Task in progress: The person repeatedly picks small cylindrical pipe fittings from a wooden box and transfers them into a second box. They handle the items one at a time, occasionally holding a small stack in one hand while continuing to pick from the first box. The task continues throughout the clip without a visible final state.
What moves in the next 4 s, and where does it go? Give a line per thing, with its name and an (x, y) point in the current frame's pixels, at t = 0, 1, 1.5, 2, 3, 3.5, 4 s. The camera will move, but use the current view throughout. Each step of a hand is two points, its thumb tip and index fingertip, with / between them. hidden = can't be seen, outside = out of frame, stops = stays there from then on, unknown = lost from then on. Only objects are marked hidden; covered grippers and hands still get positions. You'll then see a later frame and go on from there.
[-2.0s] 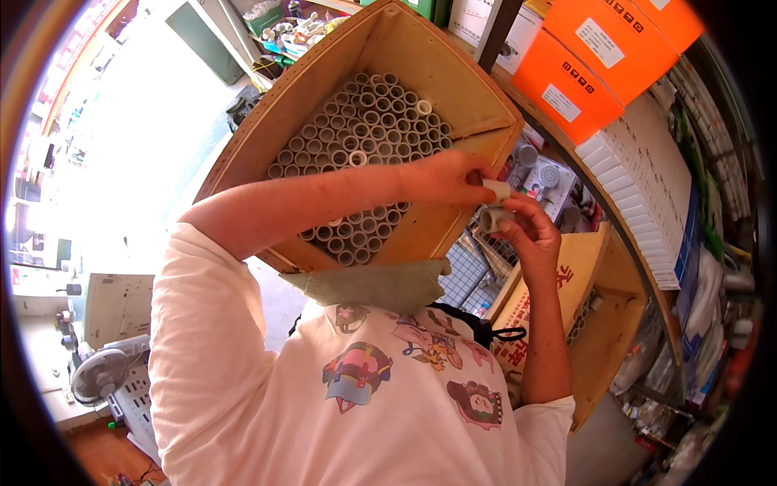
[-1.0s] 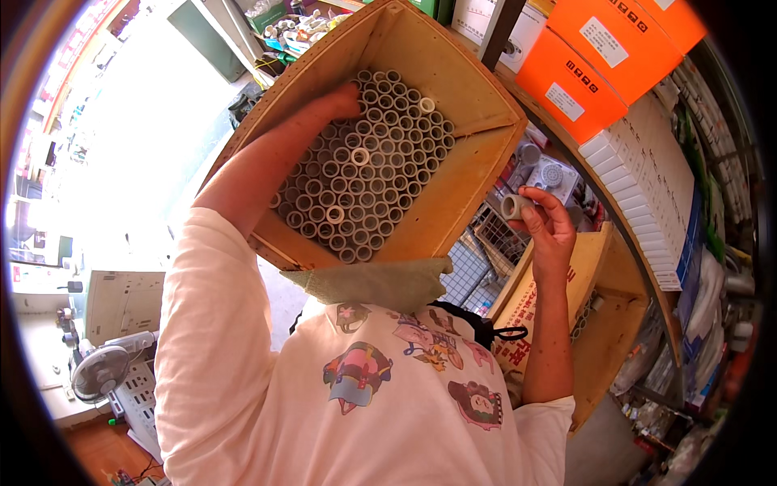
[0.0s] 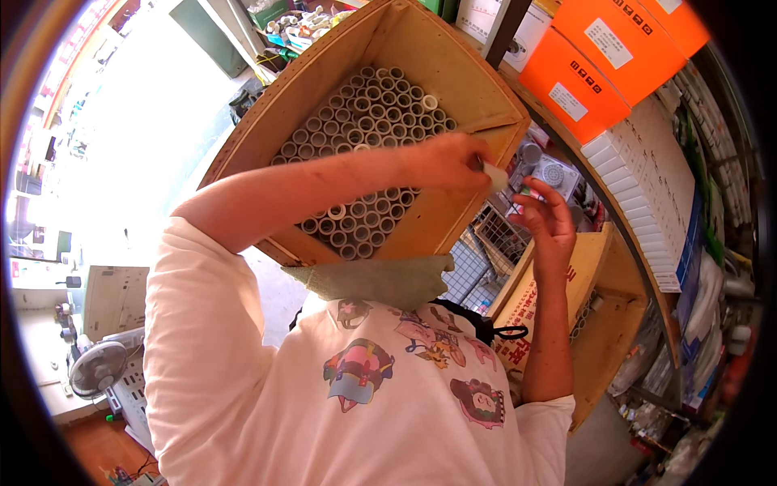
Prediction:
left hand: (484, 182)/(484, 169) (360, 125)/(362, 105) (355, 120)/(356, 110) (363, 118)/(379, 101) (372, 104)/(387, 69) (364, 119)/(377, 93) (367, 128)/(380, 100)
right hand: (529, 206)/(533, 183) (538, 209)/(538, 189) (535, 208)/(534, 189) (530, 208)/(531, 189) (592, 299)/(596, 290) (568, 299)/(575, 288) (563, 302)/(569, 291)

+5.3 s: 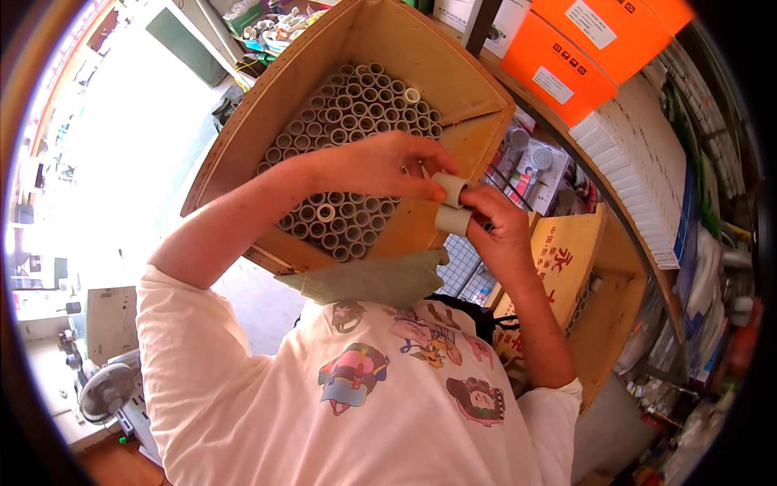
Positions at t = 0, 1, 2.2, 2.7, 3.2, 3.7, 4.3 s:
short grey pipe coupling: hidden (480, 183) (471, 187) (472, 188) (472, 183) (443, 191) hidden
short grey pipe coupling: (453, 220) (479, 207) (471, 212) (470, 213) (470, 214) (453, 235) (483, 211)
left hand: (439, 196)/(450, 174) (333, 126)/(334, 121) (335, 128)/(332, 118) (339, 128)/(336, 112) (406, 135)/(407, 119) (443, 203)/(447, 186) (321, 125)/(319, 116)
right hand: (468, 220)/(460, 198) (487, 206)/(478, 185) (478, 210)/(469, 191) (477, 211)/(469, 192) (478, 214)/(469, 193) (464, 232)/(450, 215) (488, 208)/(482, 190)

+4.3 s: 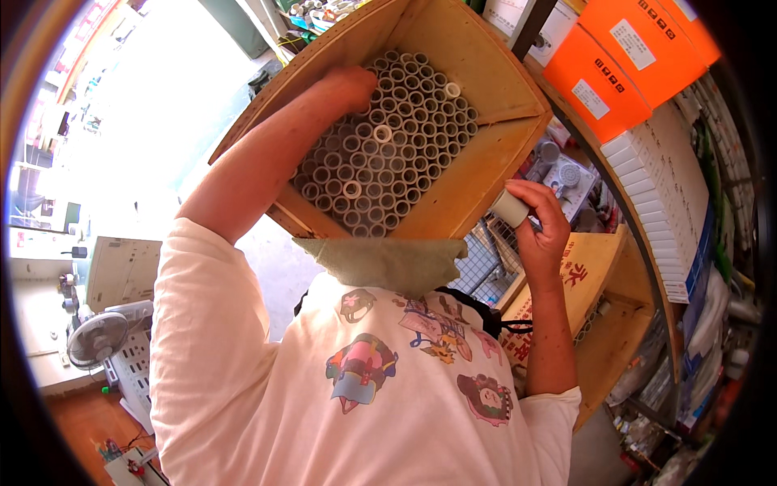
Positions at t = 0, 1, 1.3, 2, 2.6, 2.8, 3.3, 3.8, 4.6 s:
short grey pipe coupling: (510, 208) (508, 208) (502, 209) (444, 154) hidden hidden hidden hidden hidden
left hand: (361, 103)/(360, 94) (360, 118)/(359, 108) (451, 145)/(450, 133) (437, 159)/(449, 143) (345, 136)/(345, 126) (344, 141)/(343, 130) (328, 138)/(330, 133) (394, 150)/(409, 113) (452, 255)/(488, 207)
right hand: (515, 206)/(513, 187) (514, 207)/(511, 187) (509, 211)/(512, 180) (506, 202)/(521, 171) (499, 207)/(506, 181) (497, 208)/(502, 181) (494, 205)/(498, 182) (503, 205)/(509, 181) (574, 297)/(609, 282)

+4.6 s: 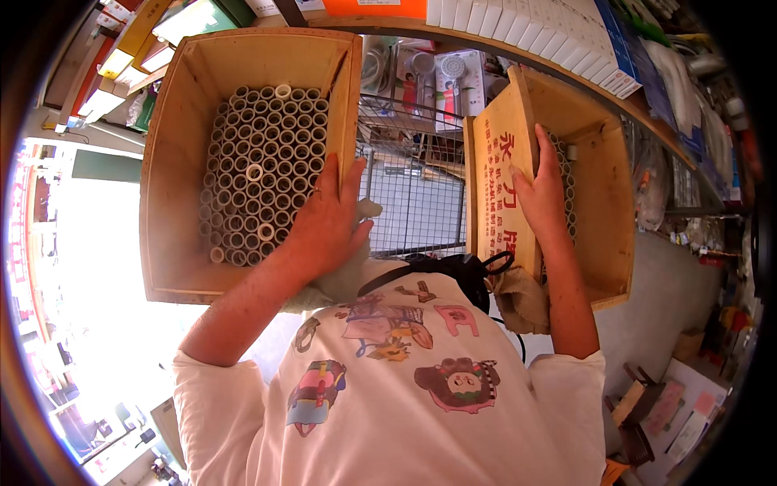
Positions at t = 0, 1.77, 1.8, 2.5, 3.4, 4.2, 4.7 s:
left hand: (364, 222)/(356, 161) (371, 216)/(362, 160) (371, 216)/(362, 161) (363, 218)/(364, 166) (364, 218)/(366, 173) stops
right hand: (518, 168)/(540, 127) (527, 164)/(546, 130) (527, 164)/(546, 130) (520, 170)/(537, 133) (551, 148)/(550, 136) (521, 146)/(523, 134) (528, 146)/(528, 139)

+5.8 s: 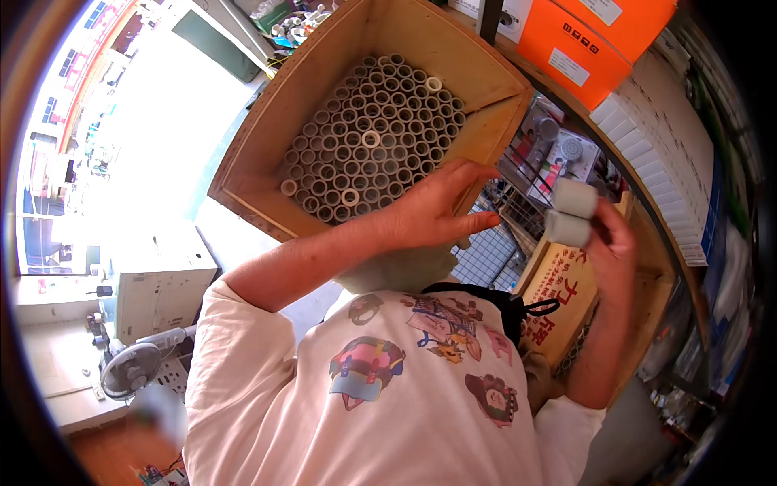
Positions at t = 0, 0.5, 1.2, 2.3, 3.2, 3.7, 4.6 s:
short grey pipe coupling: (574, 198) (495, 194) (389, 126) hidden hidden hidden hidden
short grey pipe coupling: (567, 228) (498, 223) (528, 198) (530, 197) (516, 211) (394, 136) hidden
left hand: (492, 225)/(495, 174) (493, 211)/(501, 178) (384, 135)/(392, 114) (326, 159)/(325, 154) (499, 225)/(514, 194) (385, 145)/(386, 122) (306, 173)/(310, 168)
right hand: (578, 225)/(579, 200) (507, 216)/(501, 200) (534, 193)/(530, 176) (537, 191)/(533, 177) (519, 202)/(517, 186) (529, 194)/(525, 179) (529, 194)/(525, 182)

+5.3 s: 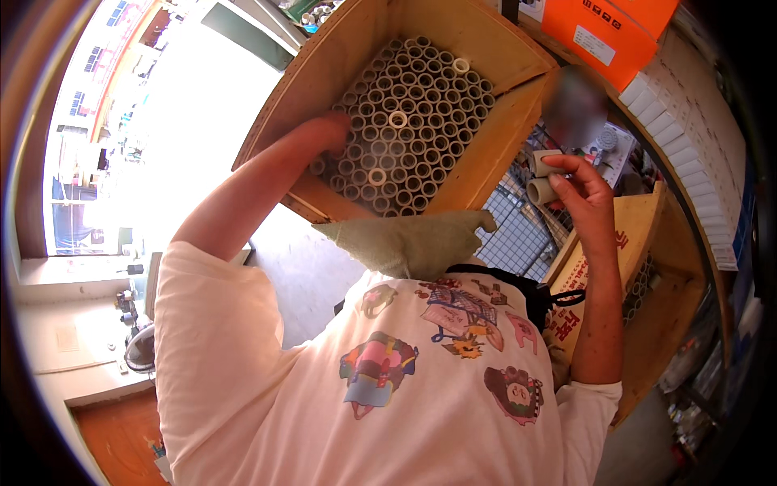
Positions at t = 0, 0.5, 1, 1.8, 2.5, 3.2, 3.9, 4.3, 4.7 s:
short grey pipe coupling: (546, 162) (524, 175) (507, 174) hidden hidden hidden hidden hidden hidden
short grey pipe coupling: (543, 190) (525, 204) (521, 207) (533, 197) (535, 199) (526, 189) (480, 148) hidden hidden
left hand: (341, 149)/(341, 136) (512, 173)/(510, 150) (511, 186)/(520, 168) (320, 160)/(328, 144) (339, 172)/(336, 159) (397, 138)/(389, 125) (481, 160)/(484, 138) (332, 147)/(332, 145) (323, 165)/(327, 155)
right hand: (554, 176)/(549, 161) (537, 195)/(526, 175) (532, 197)/(524, 167) (546, 184)/(543, 153) (550, 184)/(544, 158) (545, 182)/(539, 158) (550, 181)/(551, 146) (555, 183)/(550, 152) (555, 184)/(548, 155)

